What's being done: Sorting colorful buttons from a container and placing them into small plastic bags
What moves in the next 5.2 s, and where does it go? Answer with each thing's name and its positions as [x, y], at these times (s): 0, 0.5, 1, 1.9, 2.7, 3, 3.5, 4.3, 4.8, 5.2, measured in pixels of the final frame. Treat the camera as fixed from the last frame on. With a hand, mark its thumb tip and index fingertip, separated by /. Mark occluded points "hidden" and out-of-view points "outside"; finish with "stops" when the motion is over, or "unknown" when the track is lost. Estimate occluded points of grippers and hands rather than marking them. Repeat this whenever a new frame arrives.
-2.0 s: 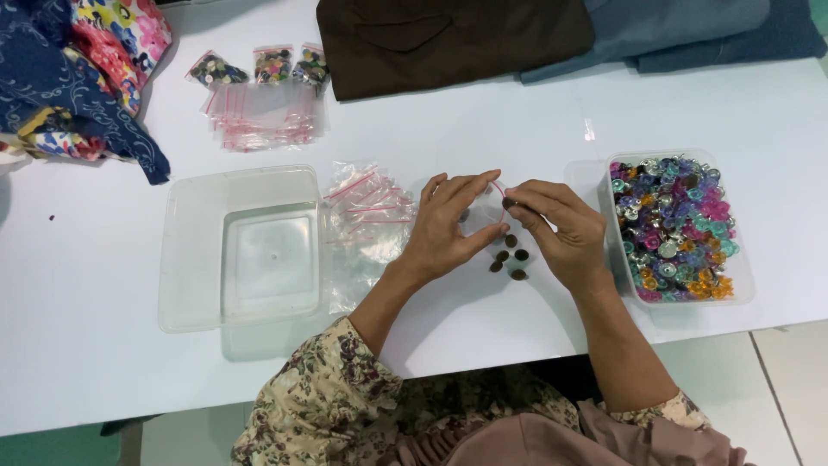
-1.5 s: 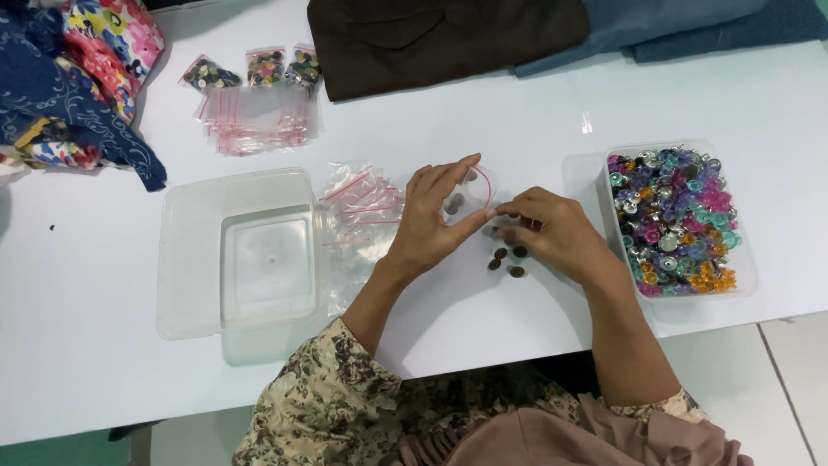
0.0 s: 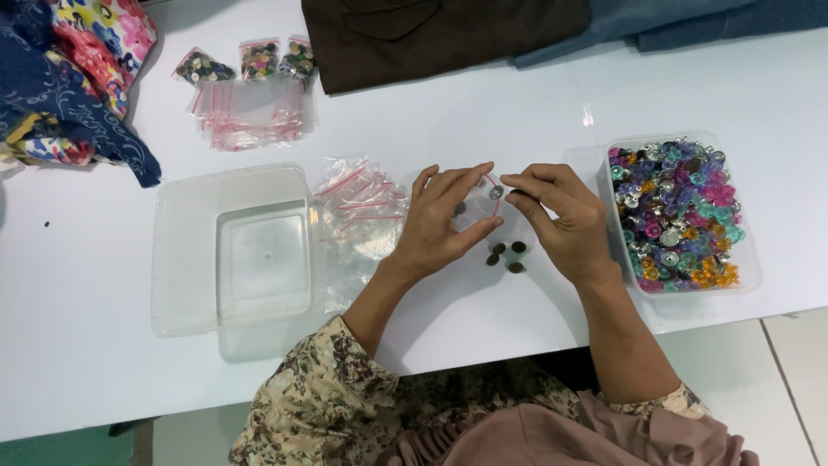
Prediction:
small clear zip bag with red seal: [476, 202] [478, 204] [475, 204] [478, 208] [492, 222] [492, 222] [492, 222] [474, 201] [486, 214] [496, 225]
round brown button: [498, 249] [498, 249] [498, 249] [500, 250] [527, 220] [519, 215] hidden hidden hidden hidden
round dark button: [519, 246] [519, 246] [519, 246] hidden hidden hidden [520, 222] hidden hidden hidden
round brown button: [493, 259] [493, 259] [493, 259] [493, 259] [493, 259] [493, 259] [493, 259] [492, 268] [534, 218] [531, 221]
round brown button: [515, 267] [515, 267] [515, 267] [515, 267] [515, 267] [515, 267] [515, 267] [501, 271] [542, 218] [541, 220]
left hand: [501, 222]/[490, 164] [502, 224]/[494, 167] [502, 224]/[491, 167] [501, 224]/[493, 168] [516, 242]/[510, 185] [515, 243]/[510, 185] [515, 242]/[510, 185] [499, 217]/[483, 162] [509, 231]/[502, 175] [518, 243]/[514, 187]
right hand: [512, 191]/[504, 175] [506, 193]/[502, 180] [523, 201]/[521, 192] [506, 248]/[500, 242] [533, 215]/[529, 209] [531, 216]/[529, 207] [530, 220]/[526, 212] [500, 270]/[494, 263] [536, 219]/[532, 205] [535, 221]/[534, 207]

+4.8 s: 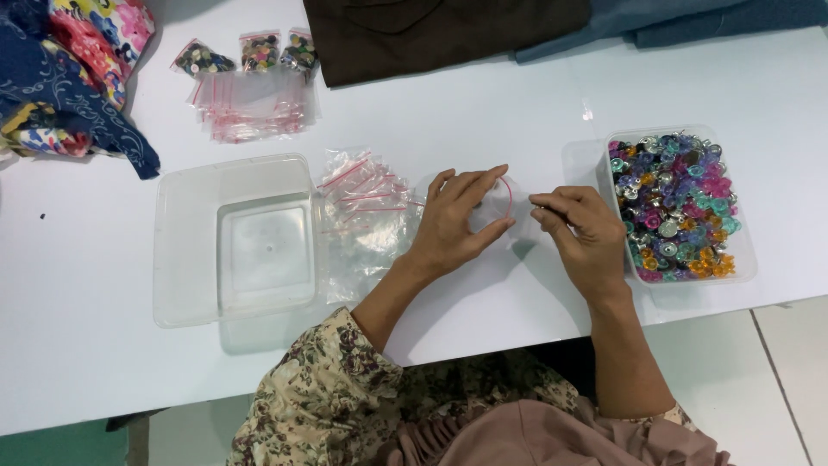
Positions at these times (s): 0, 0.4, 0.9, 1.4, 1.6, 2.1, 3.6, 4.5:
small clear zip bag with red seal: [489, 205] [499, 216] [501, 217] [499, 218] [497, 214] [498, 227] [529, 206] [536, 219]
round brown button: [538, 206] [536, 209] [513, 219] hidden hidden hidden hidden hidden
left hand: [511, 222]/[505, 166] [520, 233]/[517, 178] [518, 234]/[516, 179] [519, 238]/[519, 181] [521, 234]/[521, 181] [491, 212]/[528, 184] [516, 224]/[517, 211] [523, 245]/[509, 247]
right hand: [538, 209]/[535, 196] [537, 211]/[537, 197] [534, 211]/[534, 196] [530, 216]/[530, 198] [549, 203]/[542, 191] [505, 241]/[513, 214] [527, 223]/[534, 189] [535, 222]/[548, 182]

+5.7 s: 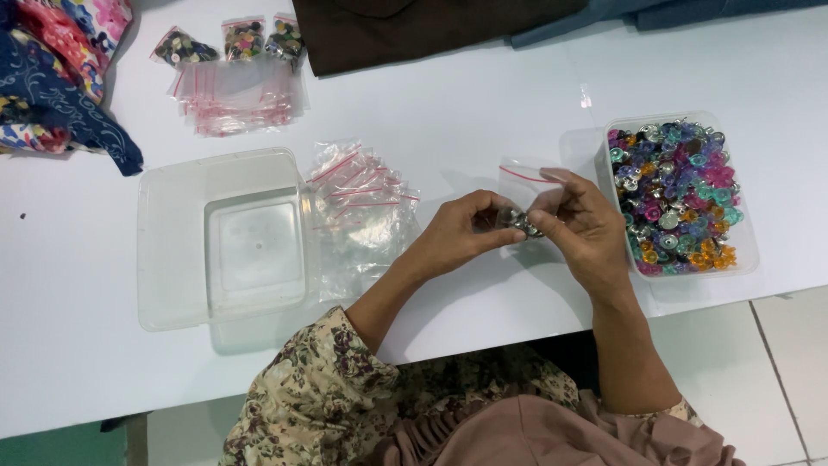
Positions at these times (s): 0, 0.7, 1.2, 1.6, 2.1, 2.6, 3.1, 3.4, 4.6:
small clear zip bag with red seal: [527, 201] [503, 191] [509, 194] [533, 199] [535, 207] [540, 195] [538, 201] [531, 209] [533, 198]
left hand: [524, 238]/[514, 221] [518, 223]/[512, 200] [508, 206]/[507, 206] [521, 224]/[518, 201] [517, 232]/[517, 213] [517, 225]/[518, 217] [519, 227]/[520, 217] [511, 218]/[510, 215] [519, 220]/[515, 206]
right hand: [533, 216]/[548, 170] [535, 217]/[545, 170] [538, 204]/[548, 163] [537, 205]/[540, 196] [536, 206]/[541, 198] [536, 215]/[561, 161] [531, 215]/[561, 157] [527, 220]/[551, 160] [525, 214]/[530, 220]

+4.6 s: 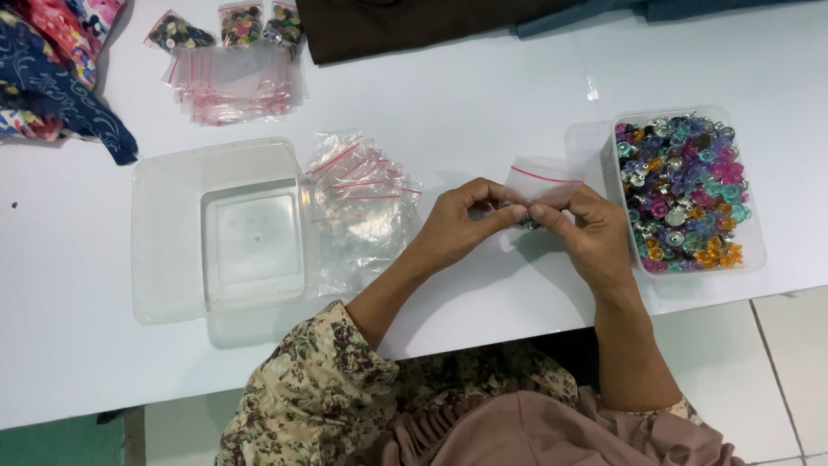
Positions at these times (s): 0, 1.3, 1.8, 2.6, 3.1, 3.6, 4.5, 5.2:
small clear zip bag with red seal: [538, 193] [504, 177] [514, 185] [533, 196] [532, 203] [542, 201] [537, 200] [527, 183]
left hand: [523, 216]/[519, 201] [519, 216]/[519, 189] [521, 223]/[521, 183] [514, 202]/[521, 196] [511, 203]/[513, 202] [518, 207]/[519, 210] [524, 233]/[525, 195] [519, 220]/[517, 182]

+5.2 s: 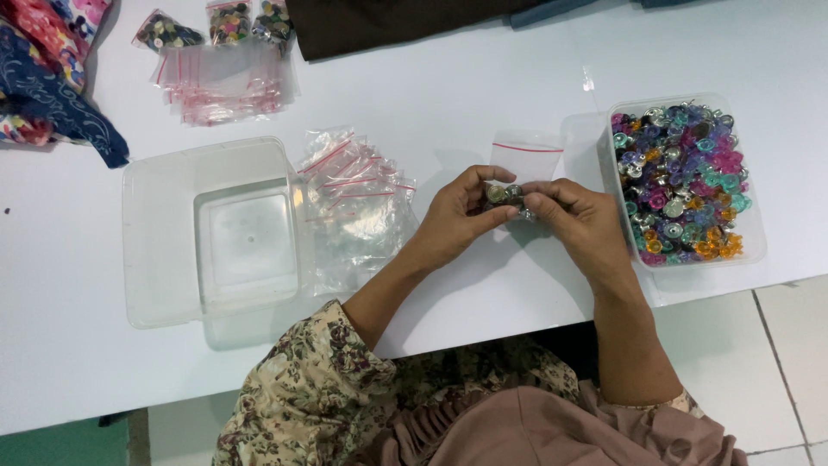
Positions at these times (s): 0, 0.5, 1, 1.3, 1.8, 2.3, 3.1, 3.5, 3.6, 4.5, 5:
small clear zip bag with red seal: [521, 177] [518, 174] [519, 186] [529, 187] [533, 188] [527, 185] [539, 201] [537, 202] [540, 201] [530, 190] [534, 194]
left hand: [514, 215]/[512, 177] [506, 191]/[510, 185] [506, 190]/[511, 193] [515, 199]/[518, 195] [517, 206]/[519, 192] [519, 214]/[516, 207] [524, 224]/[520, 223] [523, 222]/[514, 223] [526, 225]/[516, 225] [520, 209]/[517, 201] [522, 215]/[519, 211]
right hand: [526, 192]/[521, 198] [537, 184]/[528, 185] [540, 185]/[531, 183] [526, 200]/[528, 191] [526, 201]/[530, 194] [520, 208]/[522, 195] [530, 206]/[534, 196] [518, 215]/[523, 203] [521, 213]/[525, 202] [533, 197]/[533, 189] [523, 204]/[530, 194]

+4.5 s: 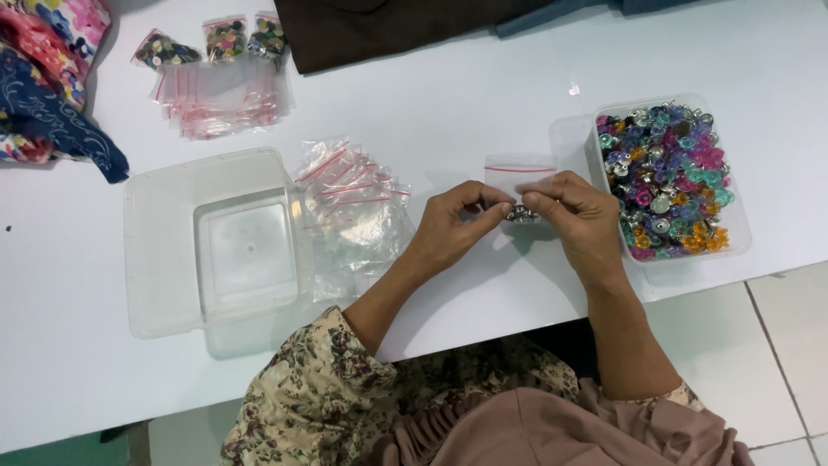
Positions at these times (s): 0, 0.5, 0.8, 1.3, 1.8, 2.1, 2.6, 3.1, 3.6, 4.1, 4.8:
small clear zip bag with red seal: [520, 190] [524, 194] [525, 195] [515, 196] [513, 205] [511, 205] [512, 203] [511, 212] [512, 213] [507, 218] [306, 287]
left hand: [511, 209]/[509, 201] [513, 214]/[510, 211] [513, 218]/[510, 214] [507, 206]/[502, 187] [506, 209]/[501, 198] [506, 210]/[502, 201] [502, 203]/[499, 187] [510, 216]/[508, 207] [504, 211]/[504, 205] [519, 230]/[509, 218] [331, 295]/[315, 283]
right hand: [523, 197]/[523, 189] [514, 204]/[520, 195] [534, 187]/[540, 180] [529, 195]/[534, 188] [531, 198]/[532, 190] [515, 206]/[522, 196] [529, 201]/[533, 192] [516, 211]/[520, 200] [528, 205]/[528, 200] [534, 204]/[538, 199] [343, 272]/[338, 262]

